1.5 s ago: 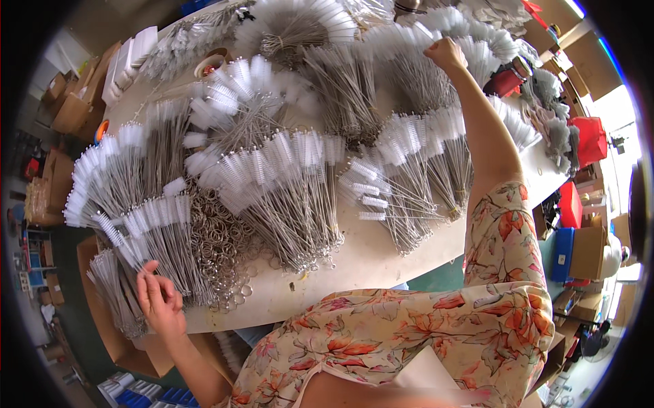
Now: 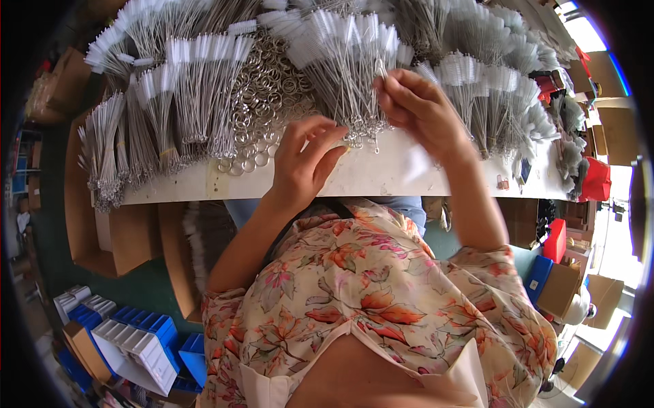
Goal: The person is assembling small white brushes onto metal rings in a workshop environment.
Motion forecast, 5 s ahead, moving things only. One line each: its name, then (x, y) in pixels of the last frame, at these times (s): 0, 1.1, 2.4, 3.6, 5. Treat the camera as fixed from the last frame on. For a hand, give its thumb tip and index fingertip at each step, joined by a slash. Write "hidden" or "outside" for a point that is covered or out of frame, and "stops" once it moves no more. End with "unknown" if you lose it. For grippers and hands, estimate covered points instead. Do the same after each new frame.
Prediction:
metal split ring: hidden (288, 136) (302, 149) (295, 125) (293, 137)
bunch of white wire brushes: (401, 122) (456, 139) (391, 141) (326, 125) (332, 154)
left hand: (339, 144)/(343, 130) (293, 145)/(293, 133) (301, 143)/(308, 133) (288, 136)/(286, 105) (284, 144)/(286, 115)
right hand: (392, 81)/(376, 89) (390, 162)/(391, 162) (325, 174)/(315, 168) (314, 126)/(305, 123) (317, 140)/(312, 134)

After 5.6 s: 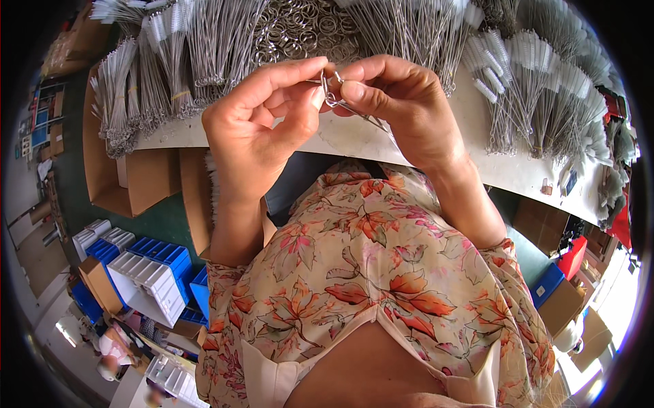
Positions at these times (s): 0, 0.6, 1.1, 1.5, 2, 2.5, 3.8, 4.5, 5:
metal split ring: (325, 86) (329, 85) (337, 99) (333, 96) (328, 91) (321, 96) (308, 130) stops
bunch of white wire brushes: (370, 118) (381, 116) (389, 126) (382, 130) (388, 122) (390, 118) (383, 124) stops
left hand: (317, 93)/(318, 60) (321, 89)/(325, 61) (321, 99)/(334, 78) (318, 104)/(326, 74) (323, 99)/(325, 72) (312, 96)/(317, 76) (145, 74)/(140, 82) (124, 85)/(127, 90) (125, 68)/(134, 58)
right hand: (348, 88)/(338, 84) (349, 90)/(344, 85) (357, 100)/(349, 101) (358, 94)/(344, 93) (351, 100)/(345, 99) (349, 107)/(347, 104) unknown

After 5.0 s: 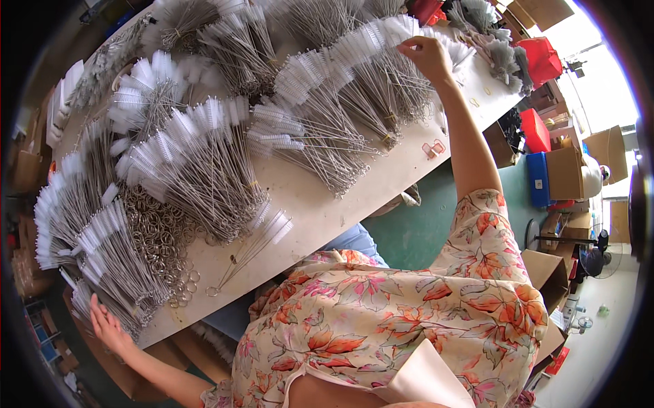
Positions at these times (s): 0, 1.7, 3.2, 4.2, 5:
metal split ring: (213, 292) hidden (165, 295) (152, 293) (153, 293)
bunch of white wire brushes: (250, 250) hidden (210, 288) (197, 285) (204, 298)
bunch of white wire brushes: (78, 287) (206, 281) (193, 278) (197, 280) (187, 283)
left hand: (92, 306)/(92, 294) (219, 313)/(182, 273) (172, 297)/(150, 281) (161, 287)/(140, 277) (148, 289)/(139, 269)
right hand: (401, 49)/(405, 47) (203, 284)/(207, 285) (179, 276)/(182, 277) (167, 273)/(169, 269) (175, 287)/(173, 280)

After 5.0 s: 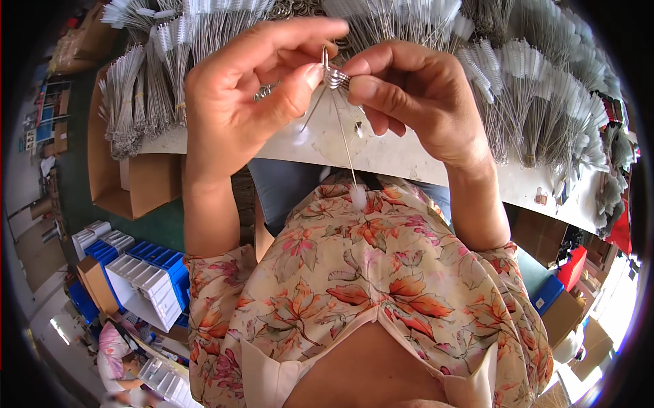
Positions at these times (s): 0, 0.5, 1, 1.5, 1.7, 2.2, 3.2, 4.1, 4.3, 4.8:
metal split ring: (326, 64) (329, 40) (306, 0) outside outside (196, 172) hidden hidden hidden hidden
bunch of white wire brushes: (342, 133) (338, 102) (332, 68) (267, 43) (248, 65) (172, 222) hidden hidden hidden hidden
bunch of white wire brushes: (373, 97) (404, 101) (384, 64) (280, 43) (255, 63) (174, 223) hidden hidden hidden hidden
left hand: (306, 58)/(323, 28) (321, 32)/(331, 28) outside outside outside (193, 178)/(191, 182) (123, 154)/(122, 146) outside outside outside
right hand: (354, 87)/(347, 80) (356, 52)/(348, 55) (350, 24)/(336, 29) outside outside (278, 139)/(281, 144) (302, 139)/(298, 137) outside outside outside/(514, 2)

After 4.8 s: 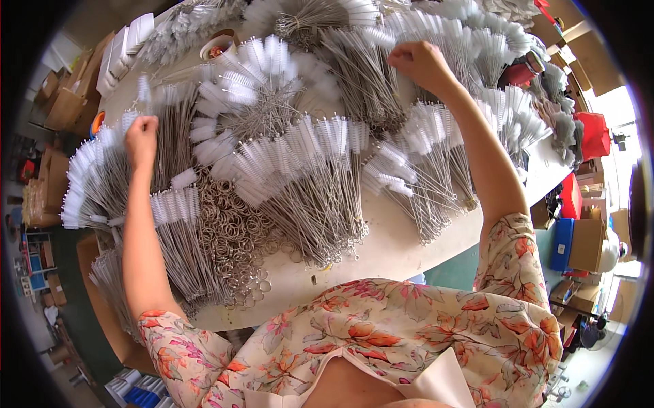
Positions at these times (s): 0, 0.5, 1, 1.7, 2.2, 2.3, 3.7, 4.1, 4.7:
metal split ring: hidden hidden hidden hidden hidden hidden (278, 270) (269, 280) (259, 269)
bunch of white wire brushes: (144, 105) (127, 154) (140, 257) (295, 265) (441, 185) (422, 219) (343, 265) (307, 294) (294, 282)
left hand: (155, 118)/(152, 121) (114, 173)/(121, 163) (153, 267)/(170, 264) (306, 232)/(307, 231) (336, 283)/(332, 270) (339, 288)/(335, 276) (264, 309)/(256, 299) (256, 318)/(248, 311) (252, 302)/(247, 287)
right hand: (390, 58)/(395, 55) (442, 15)/(439, 16) (436, 33)/(439, 34) (355, 202)/(332, 201) (398, 232)/(397, 232) (370, 260)/(365, 259) (291, 314)/(282, 315) (274, 329)/(271, 321) (269, 306)/(269, 300)

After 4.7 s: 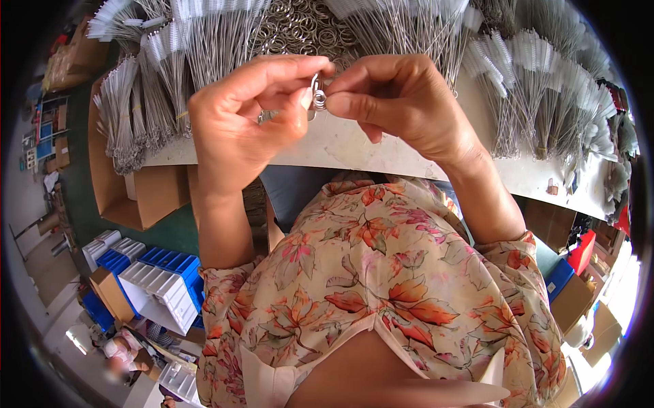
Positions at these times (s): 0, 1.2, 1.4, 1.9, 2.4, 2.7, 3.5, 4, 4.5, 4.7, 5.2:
metal split ring: (315, 90) (313, 144) (313, 144) (313, 144) (313, 144) (313, 144) (313, 144) hidden hidden hidden hidden
bunch of white wire brushes: (363, 110) (393, 137) stops
bunch of white wire brushes: hidden hidden hidden hidden (136, 42) (150, 50) (169, 60) (434, 11) (443, 129) (409, 124) (492, 161)
left hand: (307, 94)/(317, 59) (156, 74)/(148, 87) (144, 95)/(143, 102) (132, 91)/(136, 92) (136, 61)/(145, 53) (154, 65)/(165, 59) (174, 74)/(191, 67) (428, 49)/(439, 26) (398, 117)/(412, 83) (414, 193)/(433, 27) (357, 146)/(336, 111)
right hand: (335, 100)/(334, 101) (555, 23)/(537, 16) (543, 71)/(539, 64) (519, 95)/(519, 93) (580, 117)/(581, 117) (580, 115)/(581, 112) (610, 103)/(609, 103) (425, 29)/(402, 7) (458, 51)/(439, 51) (374, 114)/(358, 115) (453, 155)/(447, 150)

